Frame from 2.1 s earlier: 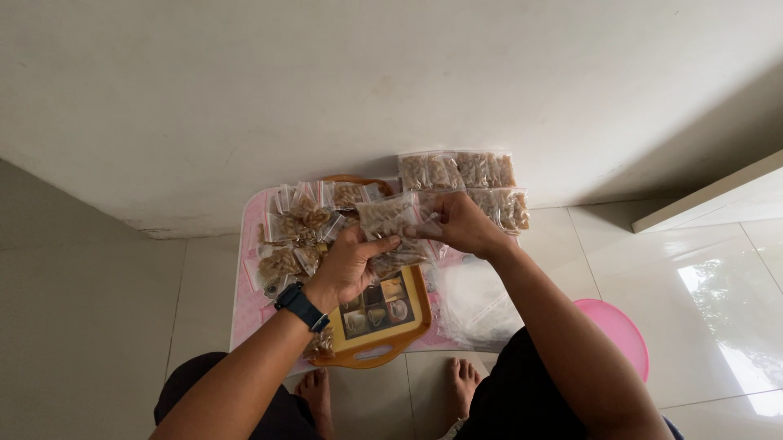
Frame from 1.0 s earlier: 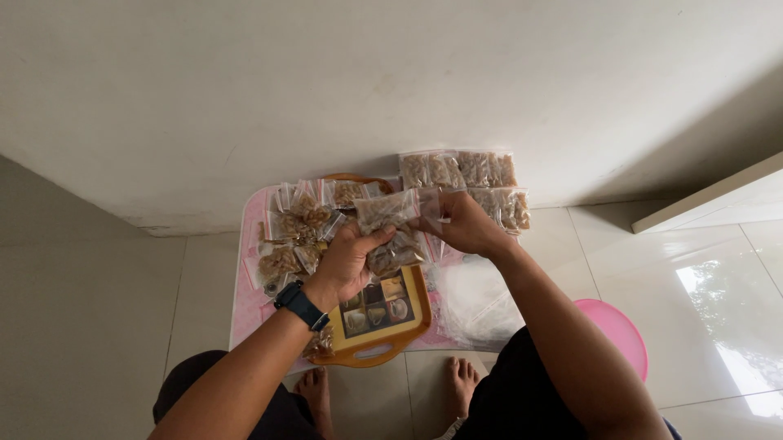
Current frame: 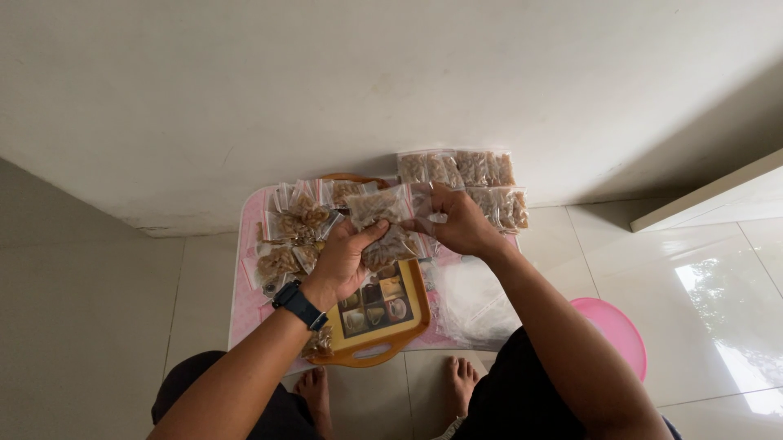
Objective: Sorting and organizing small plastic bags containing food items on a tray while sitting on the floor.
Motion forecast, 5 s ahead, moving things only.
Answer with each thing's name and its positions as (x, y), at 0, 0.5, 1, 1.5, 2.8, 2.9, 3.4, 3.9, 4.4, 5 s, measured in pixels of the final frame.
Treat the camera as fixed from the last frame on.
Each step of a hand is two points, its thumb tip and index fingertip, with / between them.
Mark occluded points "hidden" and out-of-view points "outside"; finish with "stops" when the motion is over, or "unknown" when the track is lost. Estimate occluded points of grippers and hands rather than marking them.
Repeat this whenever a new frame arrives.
clear bag filled with snack packets: (389, 224) (389, 223) (392, 224) (391, 224) (380, 209) (389, 213) (401, 239) (398, 231) stops
left hand: (382, 225)/(385, 215) (387, 225)/(387, 215) (376, 218)/(384, 213) (380, 221)/(386, 217) (372, 212)/(372, 207) (371, 207)/(372, 204) (395, 232)/(388, 227) (380, 213)/(379, 217) (367, 191)/(383, 212) (363, 197)/(372, 199)
right hand: (407, 227)/(416, 225) (411, 218)/(414, 216) (408, 229)/(415, 208) (420, 219)/(417, 202) (418, 184)/(406, 183) (419, 184)/(409, 187) (424, 208)/(415, 210) (430, 197)/(423, 201) (431, 194)/(421, 195) (427, 202)/(417, 194)

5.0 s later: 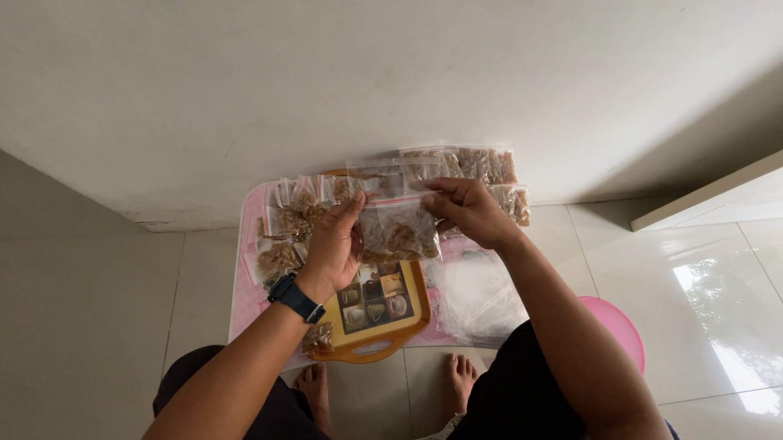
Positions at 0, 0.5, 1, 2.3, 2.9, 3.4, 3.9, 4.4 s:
clear bag filled with snack packets: (399, 227) (401, 227) (402, 228) (399, 227) (376, 225) (415, 215) (442, 209) (442, 204)
left hand: (365, 194)/(374, 195) (361, 201)/(367, 186) (357, 207)/(359, 198) (387, 214)/(383, 222) (372, 216)/(373, 220) (375, 196)/(398, 228) (388, 221)/(389, 226) (400, 235)/(395, 233)
right hand: (429, 200)/(419, 192) (440, 194)/(427, 185) (447, 201)/(429, 198) (445, 207)/(424, 205) (390, 254)/(377, 210) (430, 221)/(418, 212) (455, 197)/(441, 192) (439, 196)/(432, 191)

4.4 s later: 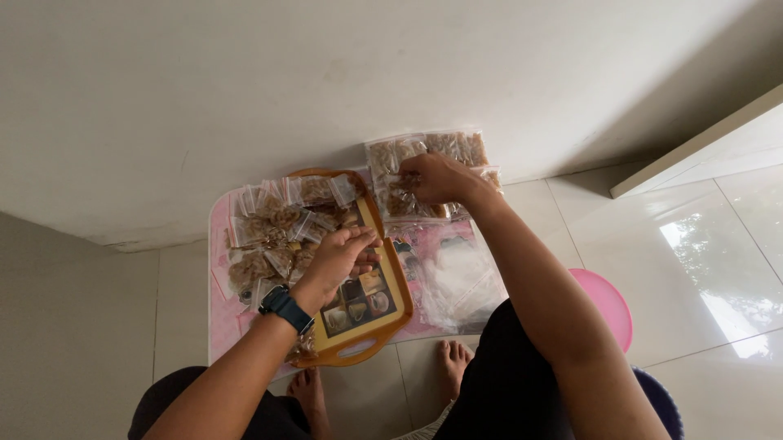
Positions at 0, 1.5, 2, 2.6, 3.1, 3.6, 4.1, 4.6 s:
right hand: (410, 190)/(403, 185) (437, 223)/(407, 196) (443, 217)/(420, 194) (438, 229)/(426, 188) (404, 252)/(415, 191) (430, 213)/(464, 173) (434, 217)/(464, 173) (448, 290)/(438, 253)

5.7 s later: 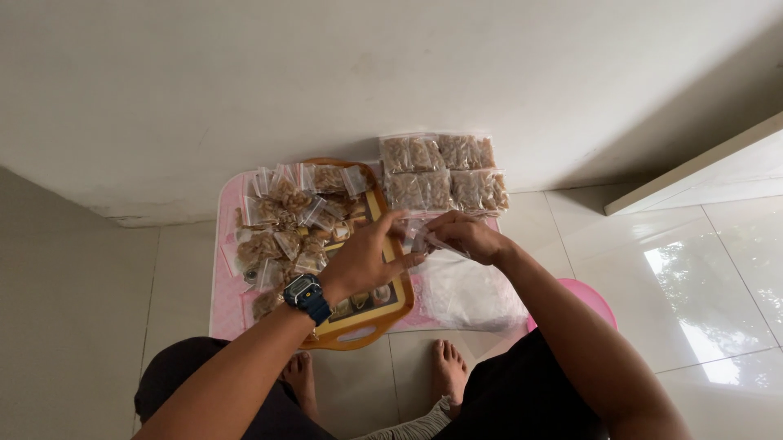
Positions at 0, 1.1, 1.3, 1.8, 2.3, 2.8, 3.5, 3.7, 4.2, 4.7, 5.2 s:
empty clear plastic bag: (428, 240) (394, 208) (390, 202) (379, 197) (377, 183) (373, 182) (373, 185) (374, 186) (371, 181) (372, 185) (366, 186)
left hand: (422, 260)/(404, 213) (381, 227)/(371, 203) (376, 213)/(367, 197) (375, 207)/(371, 200) (364, 197)/(367, 202) (365, 189)/(366, 199) (367, 184)/(367, 195) (370, 193)/(364, 188) (363, 193)/(360, 198) stops
right hand: (440, 237)/(427, 239) (420, 202)/(418, 192) (425, 193)/(420, 187) (417, 202)/(413, 182) (418, 181)/(416, 174) (410, 186)/(409, 171) (409, 183)/(408, 177) (408, 182)/(409, 176) (404, 181)/(404, 173) (411, 180)/(412, 167) (405, 190)/(409, 185)

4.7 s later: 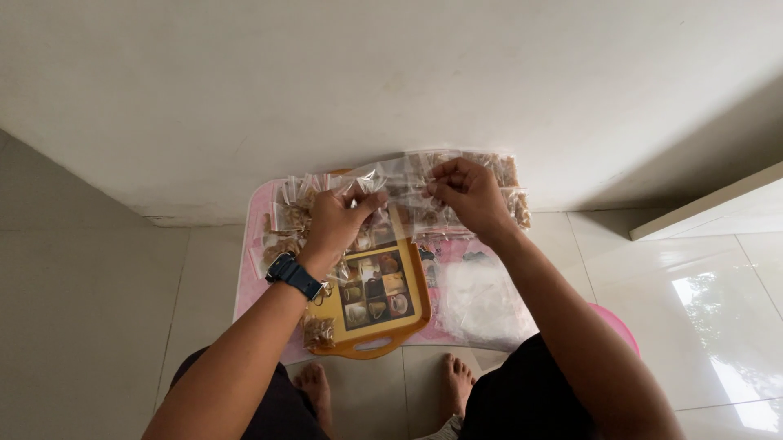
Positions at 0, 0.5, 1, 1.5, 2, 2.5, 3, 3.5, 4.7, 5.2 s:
empty clear plastic bag: (394, 189) (388, 191) (377, 181) (352, 168) (349, 173) (345, 173) (355, 176) (368, 181) (394, 202) (400, 202)
small zip packets of brown snacks: hidden hidden hidden hidden hidden (373, 236) (391, 193) (446, 177) (454, 177) (444, 189)
left hand: (387, 199)/(379, 204) (383, 203)/(381, 201) (364, 195)/(357, 197) (347, 185)/(342, 190) (349, 191)/(347, 188) (350, 187)/(349, 183) (352, 185)/(348, 184) (363, 186)/(361, 182) (385, 209)/(386, 201) (390, 211)/(388, 201)
right hand: (432, 187)/(435, 174) (426, 196)/(430, 192) (423, 172)/(412, 182) (369, 214)/(362, 198) (376, 229)/(363, 212) (386, 247)/(379, 230) (407, 207)/(398, 193) (439, 181)/(446, 170) (439, 180)/(447, 169) (437, 181)/(441, 177)

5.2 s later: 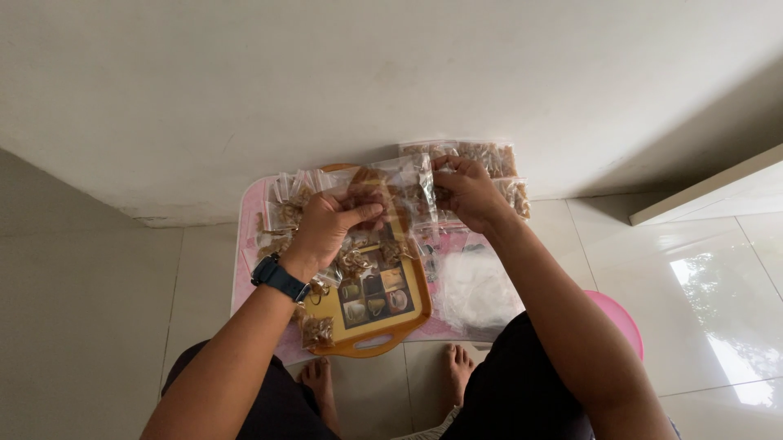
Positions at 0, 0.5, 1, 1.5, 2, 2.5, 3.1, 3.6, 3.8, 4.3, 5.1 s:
empty clear plastic bag: (391, 196) (380, 191) (379, 194) (379, 198) (379, 192) (379, 192) (381, 200) (378, 193) (375, 192) (381, 202) (385, 201)
small zip packets of brown snacks: (434, 181) (429, 180) (420, 189) (416, 194) (415, 189) (408, 194) (408, 194) (416, 189) (413, 192) (405, 200) (409, 193)
left hand: (381, 205)/(379, 195) (374, 198)/(359, 199) (371, 197)/(365, 196) (371, 199)/(365, 203) (366, 194)/(361, 201) (380, 188)/(366, 211) (368, 192)/(372, 200) (368, 189)/(368, 193) (373, 192)/(373, 199) (372, 200)/(370, 195) (390, 217)/(389, 206)
right hand: (429, 174)/(432, 169) (438, 152)/(434, 163) (413, 192)/(419, 175) (412, 189)/(415, 177) (421, 167)/(418, 171) (411, 184)/(414, 167) (408, 205)/(412, 182) (413, 191)/(414, 174) (419, 193)/(415, 173) (407, 206)/(411, 193) (418, 204)/(406, 187)

